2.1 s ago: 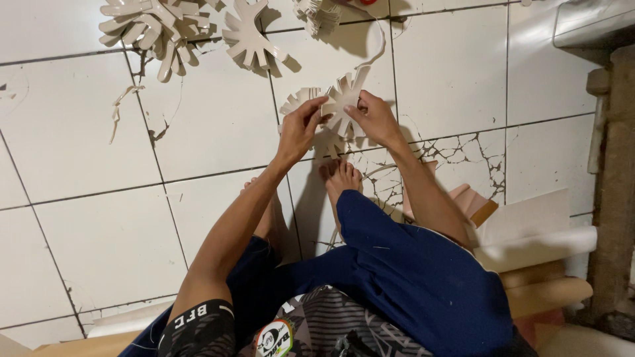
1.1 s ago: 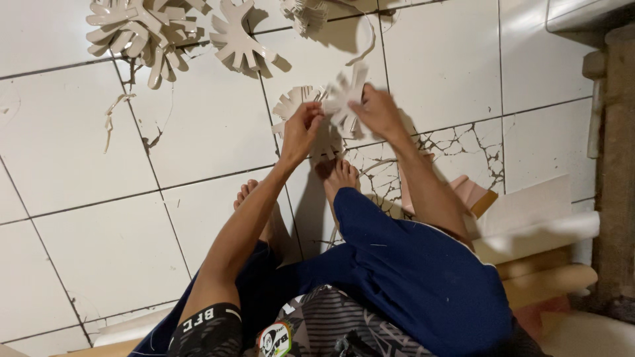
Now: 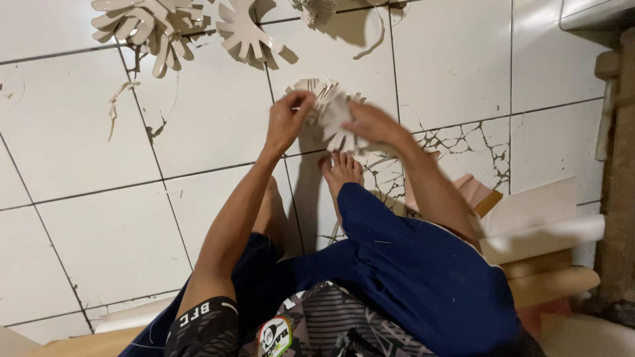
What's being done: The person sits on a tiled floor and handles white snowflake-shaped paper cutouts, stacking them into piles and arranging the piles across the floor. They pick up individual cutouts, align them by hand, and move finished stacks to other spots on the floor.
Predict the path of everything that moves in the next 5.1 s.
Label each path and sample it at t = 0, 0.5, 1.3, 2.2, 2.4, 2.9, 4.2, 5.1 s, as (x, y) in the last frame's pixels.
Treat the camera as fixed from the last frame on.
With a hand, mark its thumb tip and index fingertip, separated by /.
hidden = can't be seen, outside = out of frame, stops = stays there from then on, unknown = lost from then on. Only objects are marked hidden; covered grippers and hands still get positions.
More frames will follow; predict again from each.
stack of white snowflake-shaped paper cutouts: (332, 116) (324, 111) (329, 101) (320, 95) (321, 94) (359, 81) (330, 65) (340, 56)
left hand: (310, 103)/(310, 102) (312, 128)/(313, 123) (328, 122)/(323, 118) (308, 108)/(298, 102) (311, 100)/(302, 98) (308, 110)/(295, 99) (309, 66)/(311, 71) (293, 56)/(308, 68)
right hand: (342, 126)/(345, 112) (346, 127)/(342, 110) (343, 104)/(348, 84) (345, 126)/(338, 107) (345, 122)/(339, 92) (368, 83)/(366, 79) (332, 73)/(336, 46) (347, 63)/(354, 58)

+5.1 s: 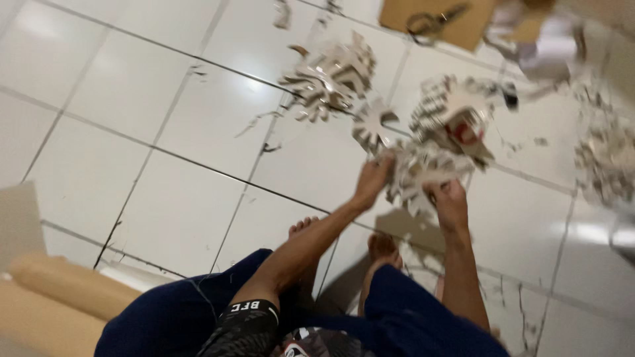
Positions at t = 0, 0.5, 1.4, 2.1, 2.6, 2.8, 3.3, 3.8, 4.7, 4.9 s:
stack of white snowflake-shaped paper cutouts: (425, 175) (421, 173) (421, 178) (420, 172) (412, 173) (410, 172) (421, 170) (418, 175) (402, 180) (389, 193)
left hand: (391, 157)/(394, 170) (391, 160)/(400, 167) (389, 163)/(397, 157) (384, 164)/(389, 165) (382, 164)/(388, 163) (387, 168)/(385, 163) (377, 152)/(376, 145) (379, 157)/(390, 154) (381, 191)/(379, 169) (368, 199)/(368, 192)
right hand: (428, 182)/(434, 181) (418, 186)/(423, 182) (417, 186)/(422, 177) (418, 181)/(423, 175) (415, 185)/(415, 174) (413, 183)/(408, 176) (429, 185)/(425, 179) (417, 182)/(417, 177) (403, 190)/(411, 192) (390, 195)/(396, 198)

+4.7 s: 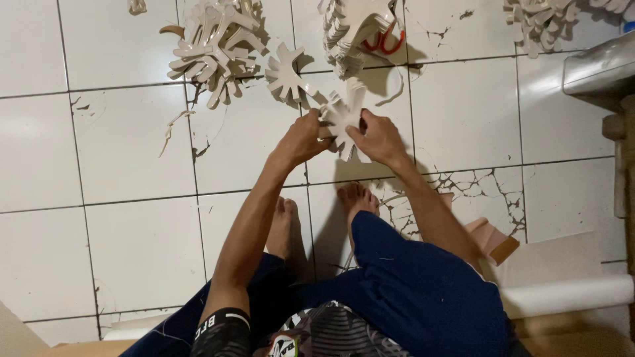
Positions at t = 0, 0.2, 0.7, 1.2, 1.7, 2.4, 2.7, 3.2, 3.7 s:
stack of white snowflake-shaped paper cutouts: (343, 121) (340, 138) (341, 147) (341, 150) stops
left hand: (330, 140)/(319, 118) (325, 151)/(322, 144) (323, 153)/(318, 145) (330, 159)/(325, 148) (293, 132)/(292, 131) (326, 215)/(330, 197) (325, 203)/(330, 186) (319, 200)/(324, 184) (318, 200)/(322, 185)
right hand: (349, 130)/(359, 127) (341, 139)/(350, 137) (363, 168)/(352, 149) (357, 164)/(354, 159) (351, 155)/(342, 130) (338, 234)/(346, 219) (333, 223)/(342, 207) (323, 221)/(329, 204) (322, 221)/(322, 204)

